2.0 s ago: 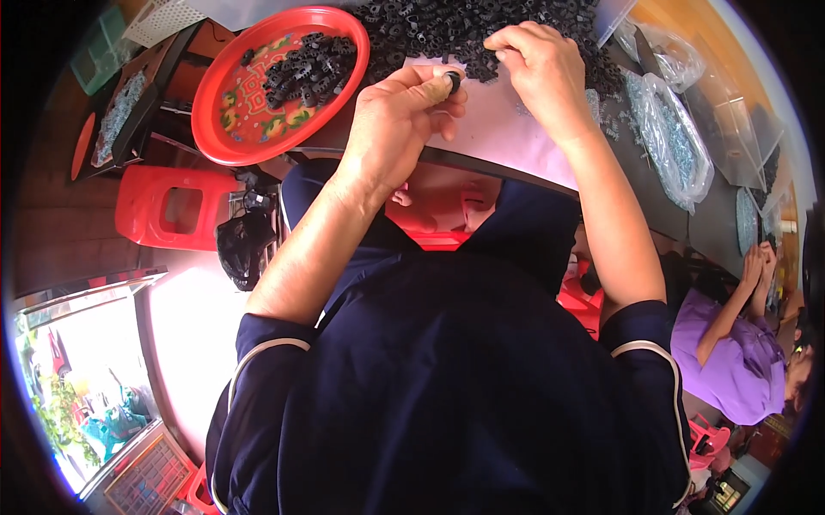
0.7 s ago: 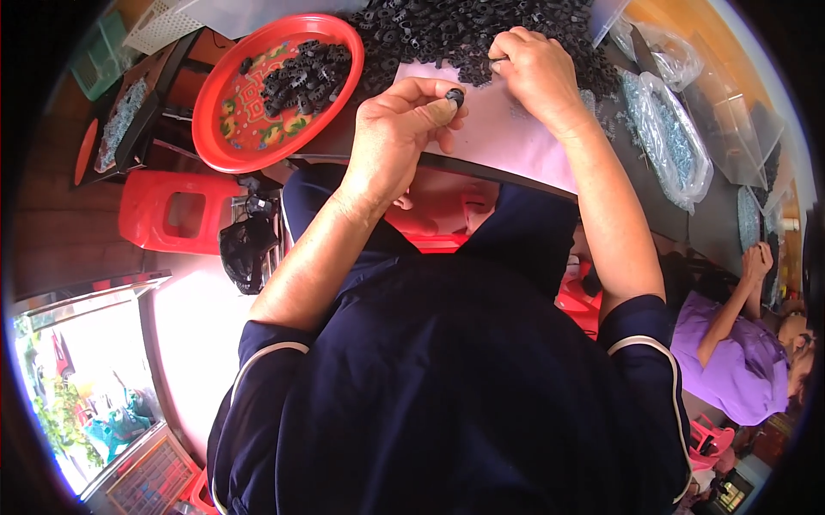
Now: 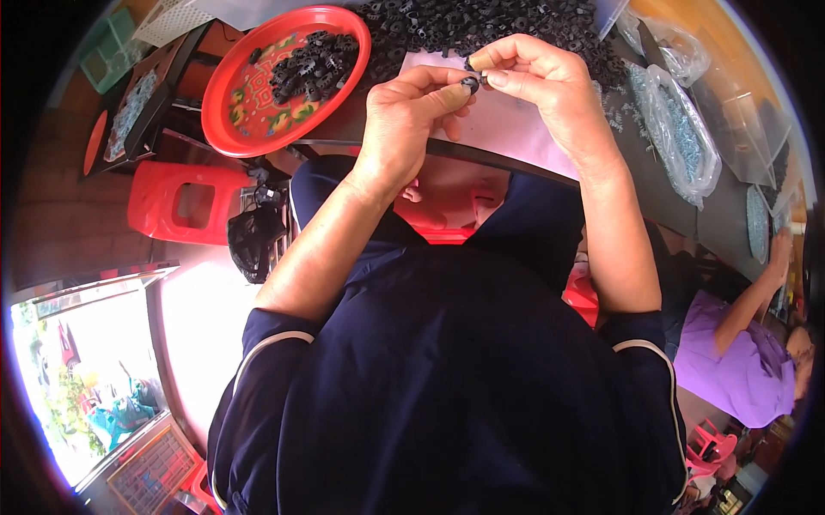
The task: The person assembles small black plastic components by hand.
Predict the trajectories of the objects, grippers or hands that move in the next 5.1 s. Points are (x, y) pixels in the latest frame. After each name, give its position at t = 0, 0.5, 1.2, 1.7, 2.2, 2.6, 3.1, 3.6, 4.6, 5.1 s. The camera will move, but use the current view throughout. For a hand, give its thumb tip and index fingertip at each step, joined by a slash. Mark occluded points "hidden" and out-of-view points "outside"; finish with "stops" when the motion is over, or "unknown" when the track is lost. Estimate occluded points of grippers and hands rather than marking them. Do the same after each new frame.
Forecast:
left hand: (463, 86)/(468, 84) (465, 95)/(468, 92) (474, 103)/(476, 96) (468, 105)/(467, 100) (473, 104)/(474, 98) (479, 120)/(487, 114) (359, 44)/(366, 32) (481, 79)/(478, 72) (517, 66)/(512, 65) (528, 83)/(531, 74)
right hand: (492, 74)/(478, 65) (481, 78)/(473, 68) (500, 82)/(480, 65) (487, 100)/(466, 91) (502, 109)/(488, 85) (538, 108)/(544, 84) (538, 105)/(545, 86) (547, 105)/(551, 95) (544, 88)/(541, 81) (598, 85)/(598, 72)

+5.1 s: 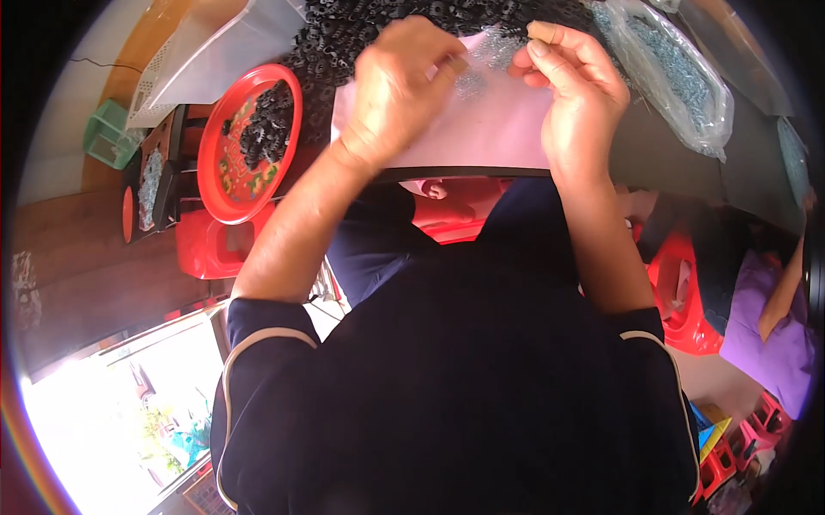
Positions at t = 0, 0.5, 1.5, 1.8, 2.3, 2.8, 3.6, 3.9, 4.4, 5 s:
small black plastic clip piece: hidden hidden hidden hidden hidden (401, 103) (411, 101) (417, 100) (406, 100) (399, 107)
tiny metal pin with spring: hidden hidden (520, 90) (496, 73) (488, 85) (490, 83) (439, 89) (414, 87) (400, 90) (396, 99)
left hand: (461, 73)/(459, 62) (521, 132)/(519, 121) (513, 93)/(511, 100) (481, 69)/(484, 79) (447, 17)/(430, 11) (383, 104)/(392, 90) (404, 109)/(400, 105) (408, 98)/(417, 100) (388, 99)/(409, 103) (381, 107)/(400, 106)
right hand: (535, 47)/(531, 30) (609, 63)/(600, 48) (534, 101)/(524, 84) (506, 86)/(500, 71) (501, 88)/(496, 78) (505, 85)/(497, 73) (448, 90)/(447, 84) (419, 87)/(419, 86) (407, 84)/(407, 85) (398, 91)/(400, 94)

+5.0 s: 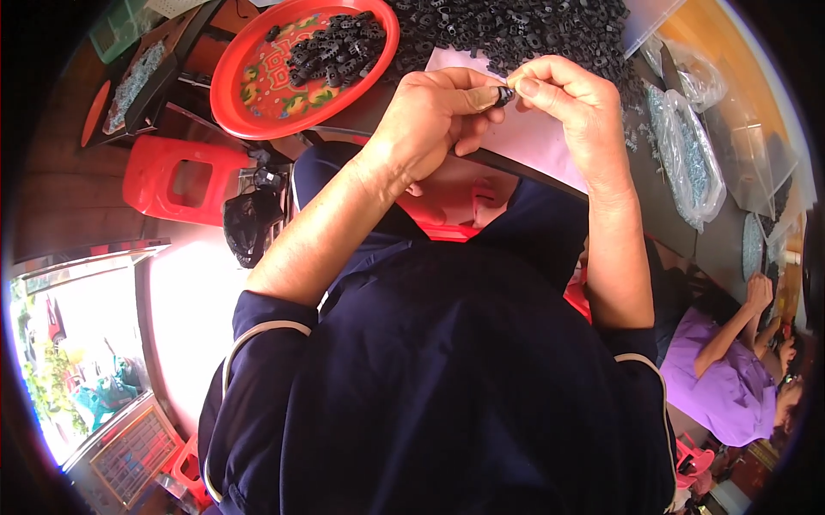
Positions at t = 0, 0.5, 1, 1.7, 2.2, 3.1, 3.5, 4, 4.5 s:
small black plastic clip piece: hidden hidden hidden hidden (500, 67) (503, 77) (505, 82) (495, 87) (499, 90)
left hand: (490, 87)/(500, 94) (494, 90)/(500, 96) (494, 101)/(496, 99) (489, 106)/(490, 104) (485, 95)/(487, 95) (493, 105)/(494, 100) (480, 91)/(485, 88) (482, 95)/(485, 93) (488, 102)/(488, 100)
right hand: (521, 83)/(515, 85) (512, 90)/(514, 82) (516, 90)/(512, 82) (513, 109)/(498, 83) (514, 63)/(512, 63) (519, 67)/(508, 61) (514, 71)/(498, 53) (509, 79)/(496, 61) (517, 86)/(500, 66)

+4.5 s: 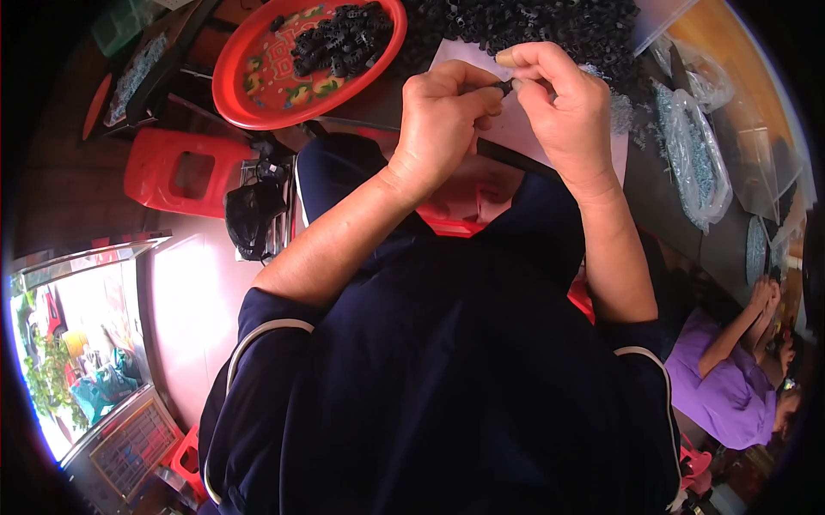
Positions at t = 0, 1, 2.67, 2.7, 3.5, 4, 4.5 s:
left hand: (497, 95)/(497, 93) (496, 102)/(494, 98) (402, 35)/(396, 25) (375, 29)/(370, 19) (321, 203)/(324, 205) (321, 210)/(343, 202) (338, 212)/(343, 200)
right hand: (528, 80)/(510, 59) (528, 87)/(516, 71) (518, 105)/(519, 68) (522, 105)/(524, 71) (507, 98)/(504, 79) (513, 84)/(508, 71) (506, 96)/(508, 63)

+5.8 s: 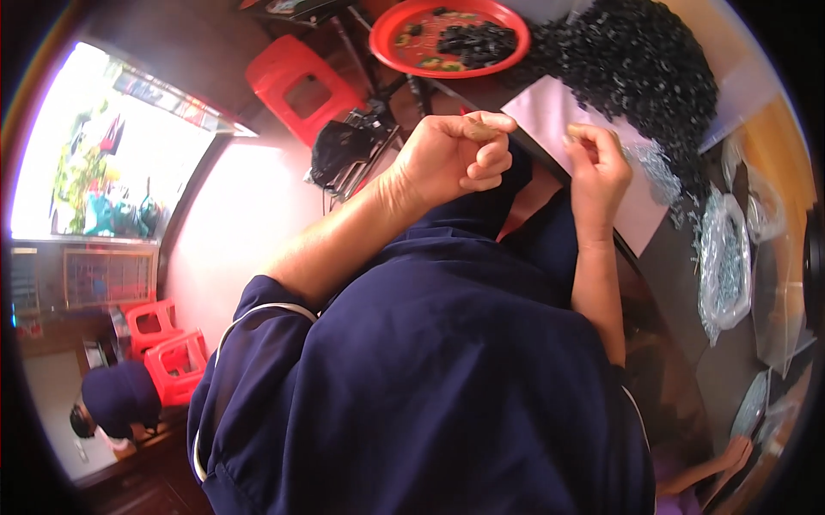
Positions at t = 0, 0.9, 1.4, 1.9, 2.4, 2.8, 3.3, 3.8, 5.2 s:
tiny metal pin with spring: hidden hidden hidden hidden hidden hidden (642, 147) (647, 149) (605, 128)
left hand: (487, 127)/(509, 125) (506, 146)/(504, 130) (568, 109)/(570, 108) (624, 105)/(624, 97) (603, 152)/(614, 149) (610, 154)/(615, 150) (624, 163)/(621, 150) (600, 120)/(601, 114) (597, 138)/(597, 136)
right hand: (571, 139)/(575, 132) (574, 142)/(579, 134) (617, 163)/(623, 154) (661, 197)/(667, 190) (651, 183)/(657, 178) (648, 179)/(653, 173) (646, 150)/(644, 135) (657, 152)/(659, 138) (612, 128)/(613, 115)

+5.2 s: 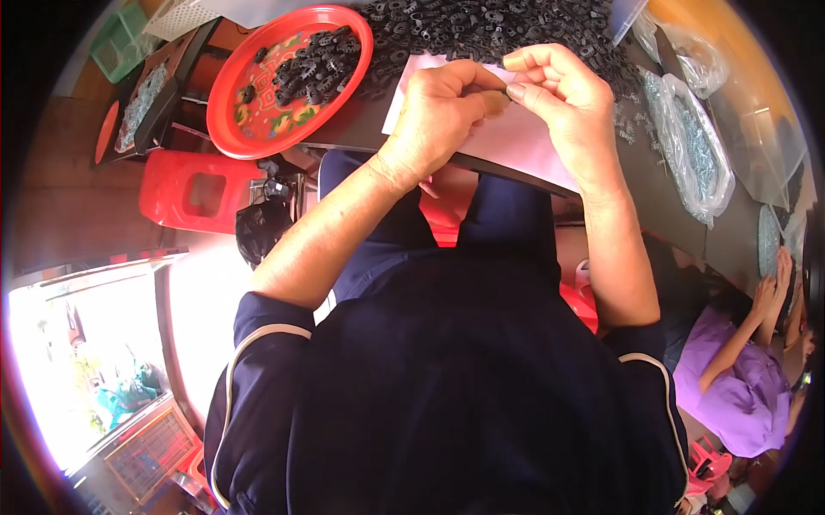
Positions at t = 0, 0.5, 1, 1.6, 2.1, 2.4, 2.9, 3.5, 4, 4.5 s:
small black plastic clip piece: (504, 93) (476, 109) (482, 110) (464, 91) (470, 96) (469, 94) (471, 95) hidden hidden (474, 94)
small black plastic clip piece: hidden hidden hidden (477, 73) (474, 90) (473, 88) (476, 91) hidden hidden (479, 89)
left hand: (502, 101)/(499, 96) (472, 114)/(471, 109) (479, 119)/(479, 111) (459, 94)/(463, 92) (462, 101)/(467, 96) (462, 99)/(466, 94) (465, 100)/(467, 96) (461, 99)/(463, 94) (461, 100)/(463, 95) (470, 104)/(470, 97)
right hand: (514, 82)/(508, 67) (481, 54)/(483, 53) (474, 70)/(475, 65) (491, 69)/(470, 59) (482, 87)/(461, 74) (484, 80)/(463, 65) (485, 82)/(462, 67) (482, 84)/(454, 73) (490, 87)/(460, 80) (498, 86)/(485, 63)

